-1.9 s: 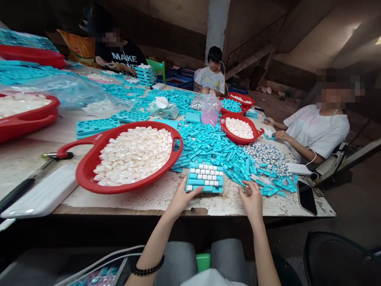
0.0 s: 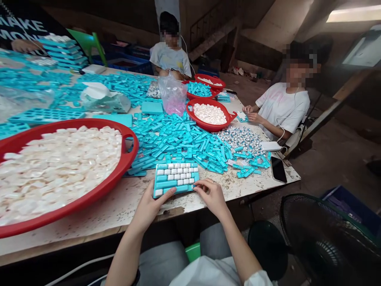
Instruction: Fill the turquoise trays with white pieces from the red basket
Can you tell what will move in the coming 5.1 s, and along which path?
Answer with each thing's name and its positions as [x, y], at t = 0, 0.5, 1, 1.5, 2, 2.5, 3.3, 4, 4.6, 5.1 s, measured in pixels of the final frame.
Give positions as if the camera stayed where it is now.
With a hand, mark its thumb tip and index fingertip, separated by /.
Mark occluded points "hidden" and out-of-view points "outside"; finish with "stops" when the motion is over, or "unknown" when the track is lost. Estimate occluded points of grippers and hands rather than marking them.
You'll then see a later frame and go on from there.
left hand: [176, 186]/[169, 174] [178, 186]/[170, 172] [178, 185]/[169, 171] [178, 183]/[169, 172] [176, 181]/[160, 169] [175, 182]/[155, 166] [173, 184]/[156, 167] [166, 182]/[157, 171] [167, 187]/[161, 174] [167, 189]/[163, 176]
right hand: [195, 188]/[192, 186] [194, 186]/[192, 184] [194, 186]/[191, 183] [195, 185]/[191, 183] [195, 186]/[190, 184] [194, 187]/[191, 185] [195, 189]/[193, 186] [202, 163]/[199, 164] [191, 141]/[190, 131] [178, 156]/[176, 155]

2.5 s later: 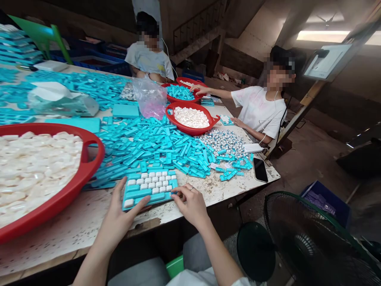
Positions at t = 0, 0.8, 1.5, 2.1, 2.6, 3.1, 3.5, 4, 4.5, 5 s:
turquoise tray filled with white keys: [151, 188] [151, 190] [154, 192] [155, 196] [154, 195] [149, 191] [155, 193] [156, 194] stops
long turquoise keycap: hidden hidden hidden hidden [152, 162] [159, 190] [173, 197] [174, 200] hidden hidden
left hand: [149, 191]/[125, 176] [146, 194]/[127, 176] [138, 193]/[128, 181] [140, 199]/[134, 184] [140, 201]/[136, 186] [151, 199]/[159, 183] [171, 199]/[176, 193] [170, 203]/[177, 198] [170, 207]/[179, 199] [182, 220]/[179, 202]
right hand: [173, 195]/[169, 193] [173, 197]/[171, 195] [181, 169]/[178, 170] [171, 146]/[169, 136] [155, 163]/[154, 162] [159, 188]/[163, 193] [177, 198]/[173, 194] [181, 201]/[173, 195] [185, 203]/[171, 195] [191, 195]/[184, 185]

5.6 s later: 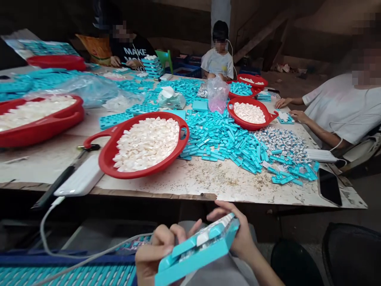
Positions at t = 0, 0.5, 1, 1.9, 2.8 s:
turquoise tray filled with white keys: [199, 249] [216, 265] outside outside outside
left hand: [182, 251]/[172, 244] outside/[183, 223] outside outside outside
right hand: [218, 238]/[219, 202] outside/[266, 237] outside unknown

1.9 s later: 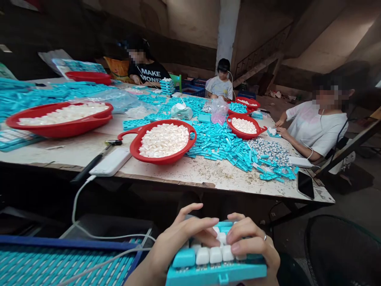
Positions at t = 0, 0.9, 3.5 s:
turquoise tray filled with white keys: [215, 254] [117, 267] hidden
left hand: [214, 258]/[217, 222] outside/[120, 259] unknown
right hand: [237, 263]/[229, 252] [203, 230]/[204, 231] unknown

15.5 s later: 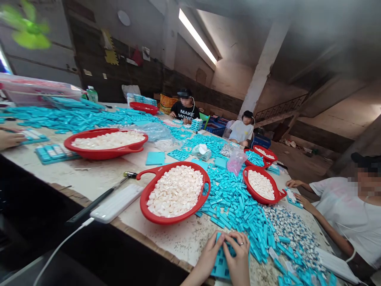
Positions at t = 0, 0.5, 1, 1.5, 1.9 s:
left hand: [225, 235]/[228, 240] [224, 235]/[221, 246] [225, 235]/[223, 245] [226, 236]/[226, 240] [227, 237]/[227, 238]
right hand: [224, 242]/[223, 238] [222, 247]/[222, 236] [226, 245]/[224, 238] [227, 244]/[224, 238] [235, 224]/[230, 221]

